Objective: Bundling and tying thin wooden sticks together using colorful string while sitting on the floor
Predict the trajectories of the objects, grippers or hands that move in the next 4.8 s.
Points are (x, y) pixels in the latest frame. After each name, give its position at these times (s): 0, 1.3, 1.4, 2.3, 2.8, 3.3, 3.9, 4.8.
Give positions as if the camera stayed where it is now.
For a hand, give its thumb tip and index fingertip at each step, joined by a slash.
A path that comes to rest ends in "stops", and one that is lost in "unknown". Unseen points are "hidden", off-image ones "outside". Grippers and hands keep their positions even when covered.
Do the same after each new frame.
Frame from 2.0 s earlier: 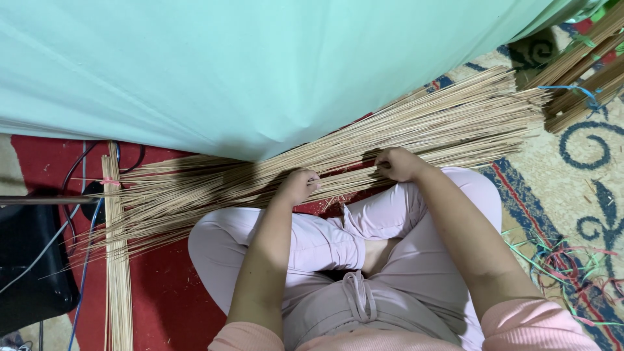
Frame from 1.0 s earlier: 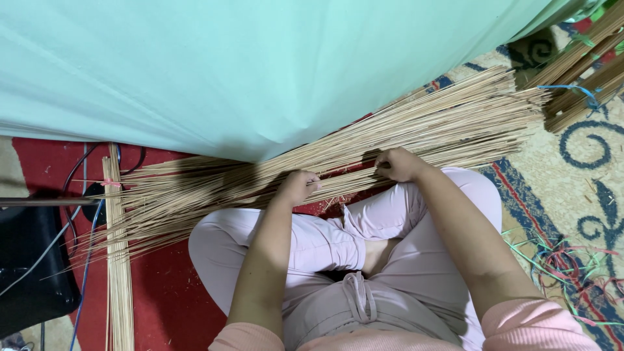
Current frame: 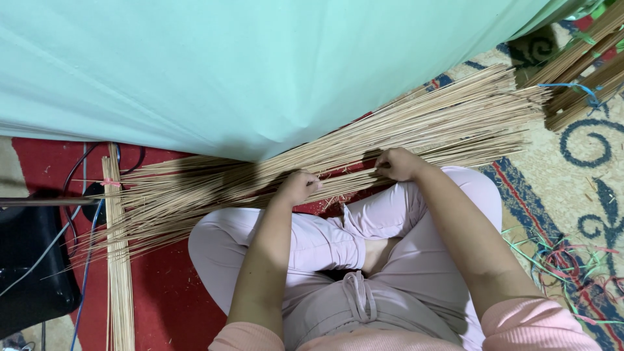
left hand: (318, 186)/(320, 185) (319, 184)/(320, 181) (319, 185)/(321, 182) (322, 203)/(320, 181) (336, 202)/(317, 184) (312, 191)/(305, 174) (303, 185)/(290, 176) (294, 161)/(292, 157)
right hand: (377, 172)/(375, 168) (375, 173)/(374, 168) (375, 172)/(374, 168) (376, 177)/(372, 170) (371, 182)/(375, 175) (361, 165)/(354, 162) (366, 159)/(362, 156) (389, 139)/(383, 137)

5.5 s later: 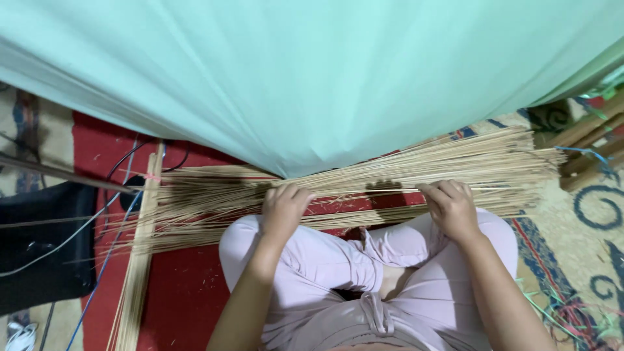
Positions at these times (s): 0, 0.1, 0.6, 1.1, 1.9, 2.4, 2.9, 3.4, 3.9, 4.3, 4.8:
single thin wooden stick: (263, 200) (262, 202) (267, 206) (254, 207) (320, 204) (400, 206) (396, 204) (388, 203) (384, 202) (356, 211) hidden
left hand: (314, 198)/(307, 198) (320, 201)/(312, 201) (341, 207)/(328, 209) (344, 205)/(341, 206) (343, 205)/(340, 205) (347, 207)/(342, 207) (309, 211)/(306, 211) (258, 208)/(260, 207) (233, 211)/(232, 209) (326, 214)/(326, 212) (326, 225)/(326, 216)
right hand: (426, 195)/(419, 190) (429, 194)/(423, 189) (413, 202)/(406, 199) (397, 204)/(393, 199) (399, 210)/(392, 202) (429, 213)/(424, 203) (471, 215)/(466, 206) (526, 217)/(523, 209) (521, 222)/(524, 217) (403, 204)/(401, 200) (377, 230)/(376, 199)

